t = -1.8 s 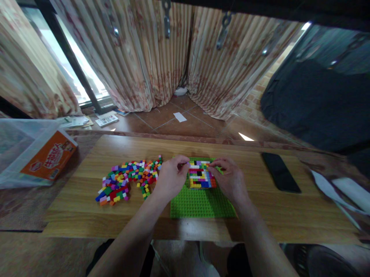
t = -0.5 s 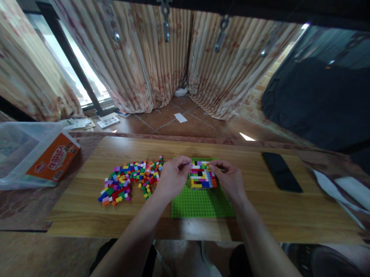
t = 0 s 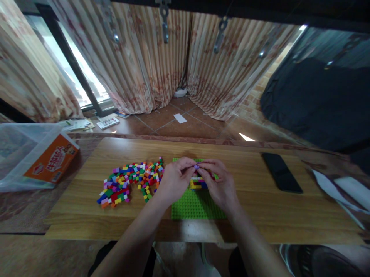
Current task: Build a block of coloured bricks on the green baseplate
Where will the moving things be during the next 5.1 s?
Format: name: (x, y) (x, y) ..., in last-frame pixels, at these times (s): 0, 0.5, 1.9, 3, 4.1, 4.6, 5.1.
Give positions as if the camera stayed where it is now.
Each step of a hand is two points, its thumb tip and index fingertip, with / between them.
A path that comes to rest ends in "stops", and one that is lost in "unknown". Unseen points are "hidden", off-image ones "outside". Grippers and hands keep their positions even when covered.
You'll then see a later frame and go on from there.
small lavender brick: (196, 167) (215, 167) (212, 167) hidden hidden hidden hidden
small green brick: hidden hidden hidden hidden (181, 167) (184, 166) (218, 162)
left hand: (195, 169)/(199, 169) (184, 164)/(187, 164) (193, 171)/(195, 166) (155, 149)/(157, 146) (181, 170)/(183, 168) (185, 166)/(186, 166) (184, 170)/(188, 173)
right hand: (198, 169)/(195, 168) (218, 168)/(215, 168) (213, 166)/(212, 163) (167, 186)/(159, 184) (181, 170)/(178, 162) (186, 169)/(184, 166) (221, 161)/(216, 157)

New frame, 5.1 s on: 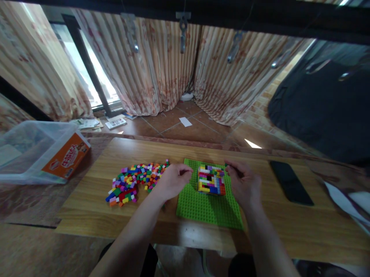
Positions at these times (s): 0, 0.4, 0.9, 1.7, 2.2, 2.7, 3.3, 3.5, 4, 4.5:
small green brick: (226, 168) (227, 174) (222, 175) (222, 175) hidden hidden hidden hidden hidden hidden
small yellow brick: hidden hidden hidden hidden hidden (195, 169) (206, 172) (211, 173) (219, 174) (220, 175)
left hand: (191, 174)/(194, 177) (193, 175)/(197, 177) (192, 175)/(198, 179) (192, 176)/(197, 180) (192, 172)/(195, 175) (195, 170)/(198, 168) (204, 179)/(209, 168) (205, 178)/(209, 169) (196, 174)/(198, 168) (196, 174)/(199, 170)
right hand: (229, 167)/(223, 163) (229, 174)/(226, 173) (224, 175)/(222, 175) (221, 176)/(223, 174) (221, 175)/(221, 174) (234, 165)/(232, 170) (207, 176)/(202, 174) (217, 173)/(213, 173) (220, 176)/(219, 175) (219, 175)/(221, 173)

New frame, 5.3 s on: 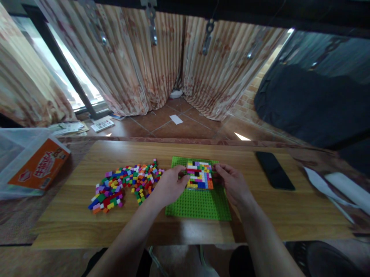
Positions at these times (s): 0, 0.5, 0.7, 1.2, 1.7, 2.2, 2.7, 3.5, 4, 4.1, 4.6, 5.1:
small pink brick: (164, 171) (164, 171) (164, 171) (164, 171) (164, 171) (159, 173) (204, 164) (204, 168) hidden hidden hidden hidden
left hand: (188, 176)/(189, 173) (188, 177)/(189, 174) (189, 178)/(190, 178) (155, 156)/(161, 158) (134, 151)/(139, 147) (138, 152)/(142, 149) (169, 164)/(174, 164) (188, 175)/(194, 177) (186, 174)/(192, 174) (186, 175)/(192, 175) (186, 175)/(192, 176) (182, 173)/(188, 173)
right hand: (215, 165)/(214, 168) (207, 166)/(208, 167) (207, 168)/(208, 167) (189, 175)/(187, 173) (170, 179)/(160, 169) (159, 175)/(154, 172) (204, 164)/(203, 163) (207, 169)/(203, 170) (208, 165)/(209, 161) (207, 165)/(209, 161) (204, 164)/(206, 161) (216, 160)/(214, 159)

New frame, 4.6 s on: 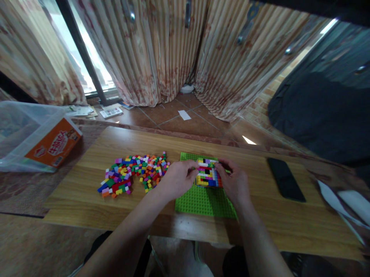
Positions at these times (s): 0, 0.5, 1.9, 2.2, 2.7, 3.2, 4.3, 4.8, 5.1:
small magenta brick: hidden hidden (159, 193) (204, 166) (211, 171) (210, 171) (215, 168) hidden hidden
left hand: (196, 171)/(201, 173) (193, 169)/(198, 169) (168, 148)/(172, 148) (170, 150)/(174, 150) stops
right hand: (216, 163)/(216, 160) (229, 160)/(225, 159) (161, 194)/(157, 195) (206, 170)/(201, 167) (213, 170)/(213, 167) (213, 167)/(213, 169) (216, 167)/(215, 167) unknown

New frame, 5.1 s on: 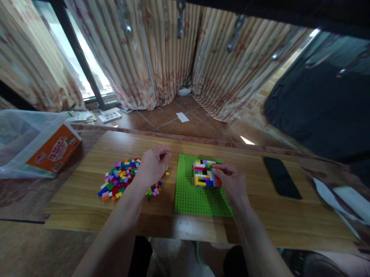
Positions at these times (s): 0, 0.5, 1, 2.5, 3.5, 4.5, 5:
left hand: (169, 154)/(173, 152) (164, 153)/(169, 151) (159, 151)/(164, 149) (162, 152)/(167, 150) (162, 153)/(167, 152) (158, 152)/(162, 150) (161, 156)/(162, 157)

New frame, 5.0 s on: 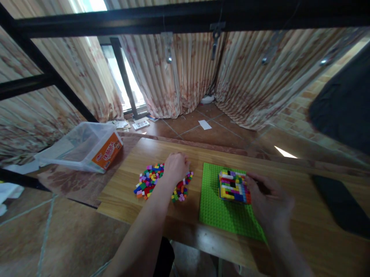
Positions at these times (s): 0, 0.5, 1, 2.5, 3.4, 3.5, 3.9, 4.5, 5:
left hand: (187, 162)/(188, 163) (191, 162)/(192, 163) (201, 164)/(206, 168) (224, 184)/(225, 179) (231, 180)/(233, 183) (234, 181)/(234, 185) (234, 180)/(236, 178) (233, 181)/(233, 184) (233, 182)/(235, 181)
right hand: (248, 178)/(245, 177) (249, 179)/(246, 177) (247, 178)/(243, 177) (244, 178)/(242, 174) (256, 173)/(254, 171) (257, 173)/(255, 172) (260, 175)/(257, 173) (262, 175)/(259, 174) (258, 176)/(254, 173)

